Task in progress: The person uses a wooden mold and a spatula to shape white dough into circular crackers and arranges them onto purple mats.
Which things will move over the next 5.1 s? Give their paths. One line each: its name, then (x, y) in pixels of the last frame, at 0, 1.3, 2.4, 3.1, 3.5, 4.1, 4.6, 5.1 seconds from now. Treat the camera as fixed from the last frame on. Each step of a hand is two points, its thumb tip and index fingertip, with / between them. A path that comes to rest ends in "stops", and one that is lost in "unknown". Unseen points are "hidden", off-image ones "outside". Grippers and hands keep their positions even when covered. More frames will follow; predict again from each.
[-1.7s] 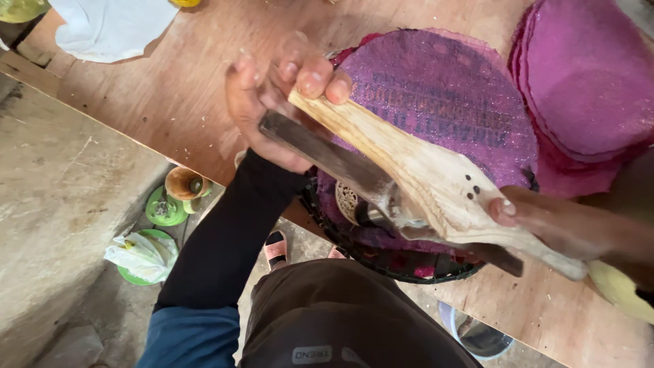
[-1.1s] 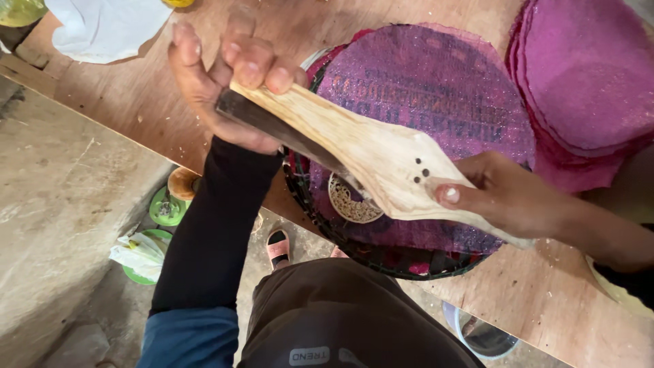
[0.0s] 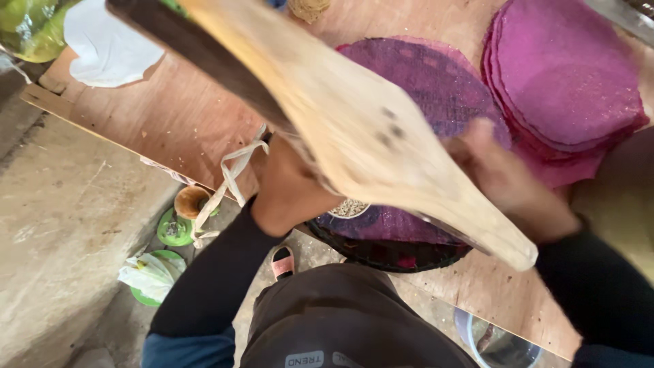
light wooden press plunger: (363, 133) (430, 156) (448, 200) (406, 189) (489, 177) (573, 243) outside outside
dark wooden press barrel with handles: (296, 143) (372, 168) (408, 211) (365, 192) (430, 177) (456, 255) (469, 288) (609, 319)
left hand: (376, 184)/(366, 124) (415, 186)/(404, 150) (314, 87)/(325, 119) (280, 77)/(290, 113) (430, 201)/(461, 151) (454, 230)/(465, 217) (466, 342)/(514, 296) outside
right hand: (447, 184)/(424, 177) (530, 231)/(470, 191) (489, 221)/(516, 267) (443, 216)/(488, 260) (529, 221)/(540, 244) (572, 178)/(623, 163) outside outside

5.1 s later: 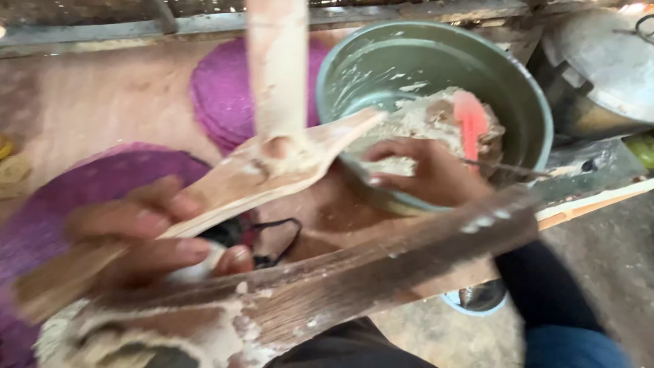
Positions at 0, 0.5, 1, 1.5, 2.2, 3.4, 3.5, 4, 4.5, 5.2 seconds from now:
light wooden press plunger: (271, 164) (333, 109) (334, 84) (352, 73) (348, 67) (297, 42) (313, 73) (320, 226) (145, 235) (266, 178)
dark wooden press barrel with handles: (153, 342) (362, 213) (372, 173) (409, 127) (393, 109) (284, 113) (179, 141) (73, 204) (86, 311) (212, 234)
thin dark-bladed knife: (503, 168) (477, 127) (475, 173) (514, 145) (485, 132) (454, 146) (441, 158) (439, 152) (439, 152) hidden
left hand: (242, 217)/(194, 174) (354, 174)/(332, 145) (365, 123)/(349, 113) (405, 111)/(392, 106) (387, 79)/(370, 77) (336, 94)/(309, 70) (307, 92)/(277, 65) (137, 211)/(141, 173) (108, 310)/(81, 282) outside
right hand: (373, 183)/(365, 158) (493, 137)/(498, 134) (493, 178)/(483, 172) (572, 130)/(552, 119) (557, 150)/(550, 133) (507, 165)/(507, 160) (484, 147)/(481, 138) (344, 186)/(320, 188) (137, 322)/(152, 182) (313, 209)/(294, 212)

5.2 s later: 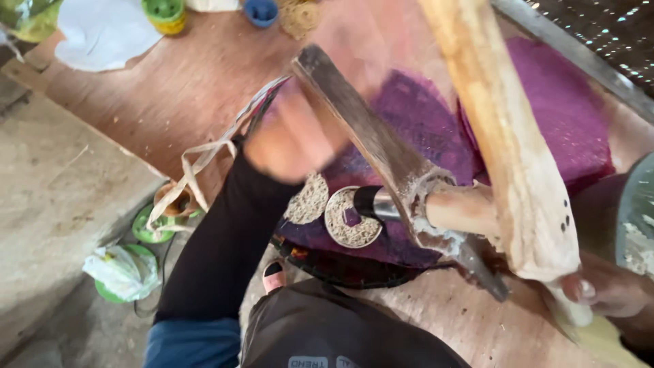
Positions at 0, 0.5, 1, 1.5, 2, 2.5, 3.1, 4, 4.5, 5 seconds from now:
light wooden press plunger: (526, 210) (465, 191) (451, 196) (502, 203) (457, 164) (429, 141) (439, 133) (589, 208) (511, 220) (469, 225)
dark wooden press barrel with handles: (421, 204) (397, 206) (396, 210) (419, 200) (374, 169) (361, 164) (373, 162) (467, 195) (441, 224) (416, 233)
white plastic ring mold: (354, 217) (354, 217) (354, 217) (354, 217) (359, 228) (360, 227) (365, 228) (408, 228) stops
left hand: (266, 85)/(378, 13) (276, 70)/(333, 49) (280, 74)/(317, 73) (399, 244)/(423, 162) (402, 194)/(392, 144) (401, 194)/(391, 137) (413, 193)/(407, 138) (492, 221)/(473, 193) (334, 72)/(411, 74) (325, 93)/(348, 104)
right hand: (572, 283)/(518, 254) (525, 238)/(497, 245) (507, 229)/(480, 219) (550, 266)/(503, 212) (362, 251)/(361, 186) (363, 254)/(363, 191) (368, 256)/(370, 191) (585, 294)/(514, 266) (550, 251)/(503, 277) (517, 261)/(512, 273)

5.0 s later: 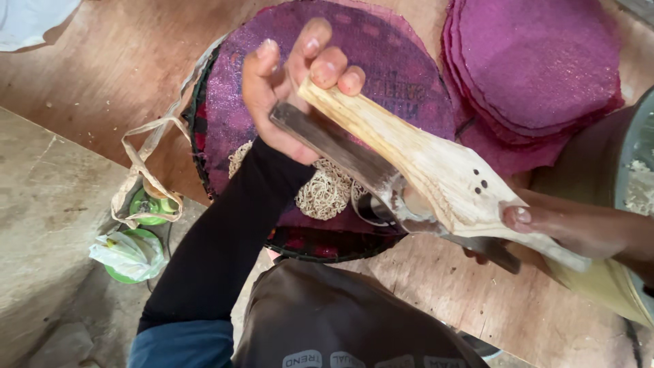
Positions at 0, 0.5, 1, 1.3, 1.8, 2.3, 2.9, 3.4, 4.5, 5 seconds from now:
light wooden press plunger: (458, 186) (468, 172) (453, 175) (451, 166) (472, 162) (416, 141) (210, 38) (365, 62) (335, 75) (290, 82)
dark wooden press barrel with handles: (401, 199) (418, 184) (405, 187) (401, 176) (416, 173) (340, 143) (115, 77) (303, 87) (302, 107) (249, 103)
white plastic ring mold: (376, 199) (376, 199) (376, 199) (376, 199) (376, 199) (392, 206) (328, 143) (285, 102) stops
left hand: (271, 45)/(300, 57) (303, 42)/(325, 55) (281, 37)/(304, 53) (287, 30)/(307, 49) (426, 201)/(436, 152) (406, 176)/(393, 109) (265, 102)/(238, 61) (227, 136)/(240, 7) outside/(122, 3) outside
right hand: (510, 214)/(505, 225) (514, 206)/(515, 214) (488, 207)/(502, 233) (488, 201)/(501, 222) (546, 226)/(491, 216) (393, 218)/(396, 180) (320, 96)/(275, 110) (421, 152)/(381, 132) (385, 85)/(413, 129) (339, 99)/(378, 132)

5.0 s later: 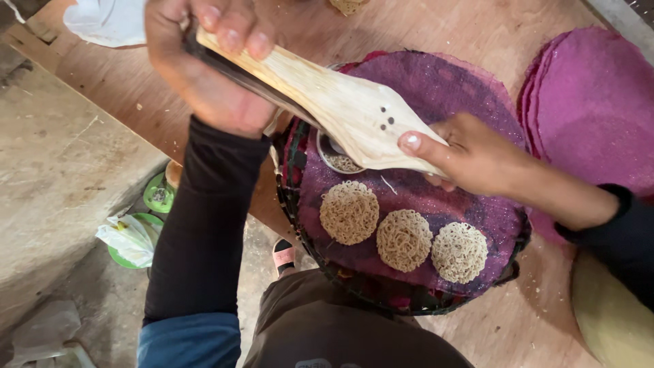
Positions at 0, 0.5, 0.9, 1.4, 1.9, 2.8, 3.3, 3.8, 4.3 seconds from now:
light wooden press plunger: (366, 121) (412, 92) (430, 157) outside outside outside outside outside outside
dark wooden press barrel with handles: (325, 133) (361, 98) (358, 131) (466, 246) (611, 358) outside outside outside outside
left hand: outside/(195, 20) (248, 40)/(228, 32) (434, 154)/(441, 138) (442, 257)/(449, 229) outside outside outside outside outside
right hand: (406, 141)/(433, 175) (455, 126)/(454, 142) (538, 66)/(524, 47) (633, 273)/outside outside outside outside outside outside

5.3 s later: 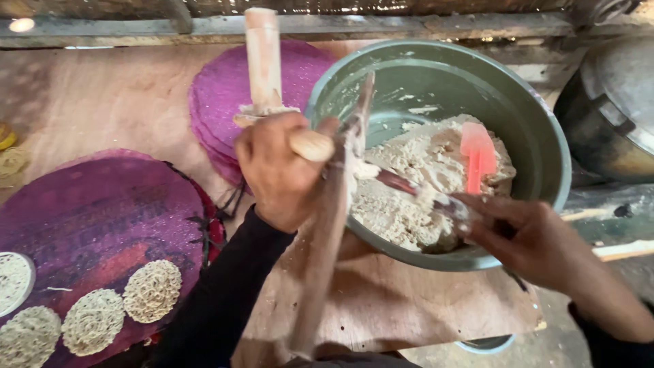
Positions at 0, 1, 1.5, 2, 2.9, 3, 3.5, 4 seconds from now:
light wooden press plunger: (271, 118) (169, 338) (68, 260) (42, 278) outside outside (65, 225) outside
dark wooden press barrel with handles: (345, 169) outside outside outside outside outside (31, 264) outside
white plastic ring mold: (12, 282) (12, 282) (12, 282) (12, 282) (12, 282) (12, 282) (12, 282) (14, 305)
thin dark-bladed knife: (424, 194) (314, 237) hidden hidden hidden hidden hidden hidden
left hand: (344, 133)/(327, 127) (62, 261)/(37, 248) (1, 322)/outside outside outside outside outside outside
right hand: (467, 233)/(458, 205) (199, 274)/(86, 349) (39, 314)/(82, 220) (30, 358)/(71, 266) (54, 257)/(110, 270) (45, 256)/(104, 272) (58, 250)/(112, 229) (3, 328)/outside

